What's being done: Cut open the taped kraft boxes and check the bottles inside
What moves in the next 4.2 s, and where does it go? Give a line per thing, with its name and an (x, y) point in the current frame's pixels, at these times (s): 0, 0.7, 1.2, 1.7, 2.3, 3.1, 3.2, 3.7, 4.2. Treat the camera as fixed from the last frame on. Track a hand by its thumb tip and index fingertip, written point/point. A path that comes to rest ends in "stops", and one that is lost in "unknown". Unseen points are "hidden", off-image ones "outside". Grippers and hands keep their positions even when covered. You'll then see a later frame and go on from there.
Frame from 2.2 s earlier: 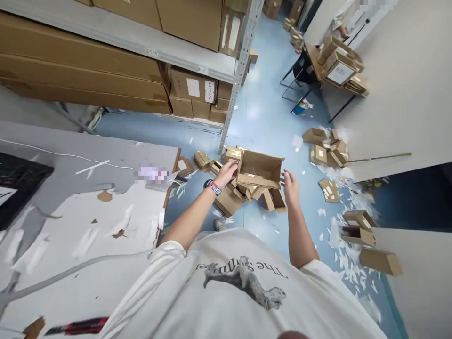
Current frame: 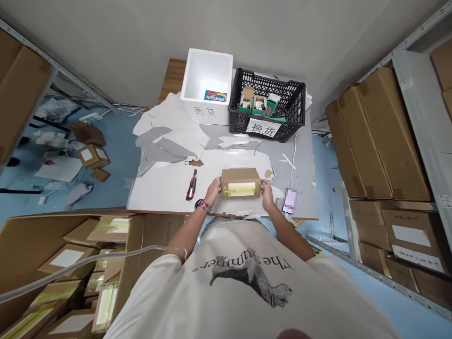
small kraft box with yellow tape: (241, 183) (225, 188) (228, 189) (213, 189) (221, 186) (216, 190) (212, 191) (216, 189) (215, 187)
red and black utility knife: (192, 186) (192, 186) (192, 186) (192, 186) (192, 186) (188, 175) (187, 173) (225, 187) (215, 184)
right hand: (261, 182)/(257, 178) (242, 189)/(242, 187) (249, 188)/(249, 188) (239, 190)/(236, 184) (244, 197)/(245, 195) (237, 187)/(236, 180) (228, 184)/(229, 178) (226, 190)/(224, 185) (218, 187)/(218, 185)

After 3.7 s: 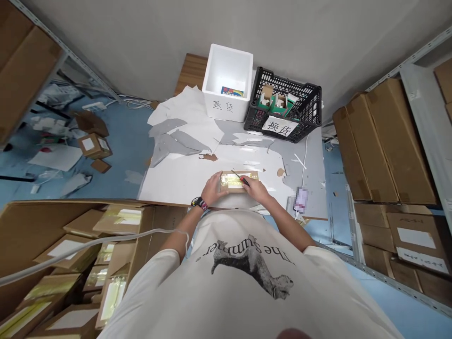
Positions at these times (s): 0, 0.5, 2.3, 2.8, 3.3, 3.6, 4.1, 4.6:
red and black utility knife: (244, 181) (233, 177) (246, 174) (232, 173) (218, 172) (235, 176) (242, 182) (249, 179)
left hand: (228, 190)/(223, 172) (229, 187)/(223, 169) (242, 189)/(242, 186) unknown
right hand: (243, 184)/(241, 180) (235, 181)/(234, 179) (244, 171)/(238, 172) unknown

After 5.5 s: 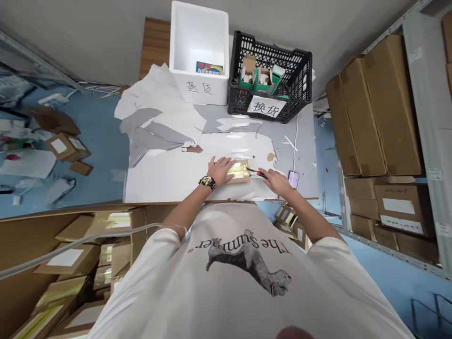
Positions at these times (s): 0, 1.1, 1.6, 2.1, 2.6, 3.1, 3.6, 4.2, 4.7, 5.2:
small kraft box with yellow tape: (234, 171) (233, 173) (232, 171) (233, 173) (237, 173) (231, 174) (225, 174) (220, 176) (216, 173) (221, 176)
red and black utility knife: (261, 174) (264, 162) (259, 169) (259, 168) (277, 164) (239, 171) (197, 180) (198, 180) (192, 185) (179, 180)
left hand: (232, 175)/(236, 161) (239, 175)/(240, 171) (241, 181)/(239, 171) (240, 184)/(240, 175) (242, 168)/(238, 157) unknown
right hand: (263, 179)/(260, 169) (266, 160)/(261, 163) (261, 170)/(261, 173) (255, 171)/(260, 172) (273, 158)/(270, 161) (225, 181)/(222, 174) (226, 182)/(222, 173) (223, 183)/(222, 180) (220, 178)/(221, 172) (224, 176)/(220, 169)

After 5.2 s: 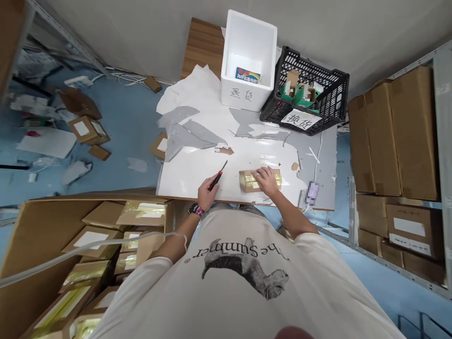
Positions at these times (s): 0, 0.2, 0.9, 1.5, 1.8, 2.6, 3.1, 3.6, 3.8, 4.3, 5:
red and black utility knife: (217, 178) (218, 183) (231, 191) (234, 186) (233, 185) (234, 179) (233, 176) (234, 175) (231, 171) (211, 171) (207, 173)
left hand: (218, 183)/(218, 174) (219, 188)/(220, 179) (229, 196)/(232, 188) (232, 192)/(238, 184) (231, 192)/(239, 183) (231, 185)/(239, 179) (231, 181)/(239, 176) (229, 180)/(238, 174) (224, 178)/(233, 172) (211, 180)/(211, 168) (246, 175)/(243, 170)
right hand: (255, 179)/(251, 172) (253, 183)/(251, 173) (253, 177)/(247, 169) (252, 177)/(248, 167) (253, 176)/(248, 168) (253, 174)/(249, 167) (253, 172)/(252, 168) (255, 172)/(252, 168) (255, 172)/(252, 168) (256, 181)/(258, 169) (276, 175)/(272, 175)

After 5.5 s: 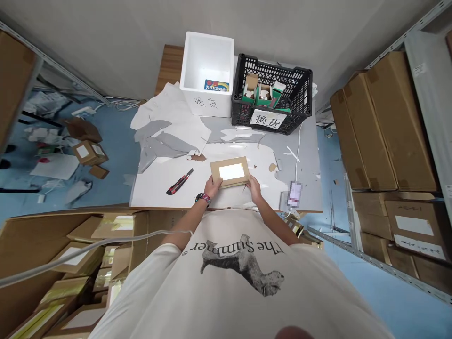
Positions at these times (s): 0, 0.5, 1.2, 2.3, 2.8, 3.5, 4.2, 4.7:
red and black utility knife: (179, 183) (179, 183) (182, 177) (224, 175) (231, 174) (246, 178) (261, 180) (279, 187)
left hand: (221, 178)/(217, 175) (214, 190)/(215, 177) (194, 174)/(193, 173) (216, 184)/(216, 168) (216, 183)/(214, 168) (222, 185)/(217, 168) (223, 186)/(222, 169) (223, 185)/(222, 168)
right hand: (248, 177)/(245, 174) (247, 190)/(248, 184) (255, 177)/(253, 172) (228, 178)/(227, 177) (233, 179)/(232, 177) (250, 182)/(247, 180) (269, 185)/(263, 181) (280, 190)/(279, 187)

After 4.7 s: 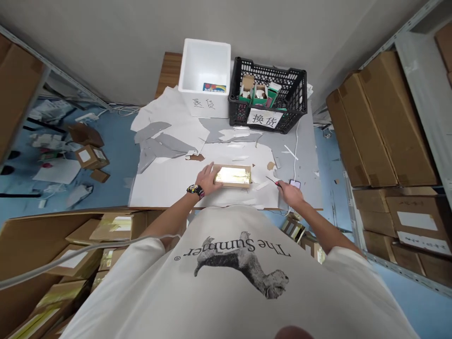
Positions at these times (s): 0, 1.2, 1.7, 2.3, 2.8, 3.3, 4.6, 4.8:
red and black utility knife: (278, 185) (255, 182) (255, 180) (254, 180) (252, 180) (255, 182) (254, 177) (253, 178)
left hand: (222, 183)/(221, 167) (235, 172)/(237, 164) (234, 171)/(237, 164) (239, 174)/(242, 166) (242, 170)/(245, 165) (242, 171)/(245, 166) (241, 169)/(244, 165) (242, 173)/(244, 165)
right hand: (279, 187)/(278, 185) (256, 187)/(256, 178) (257, 183)/(255, 175) stops

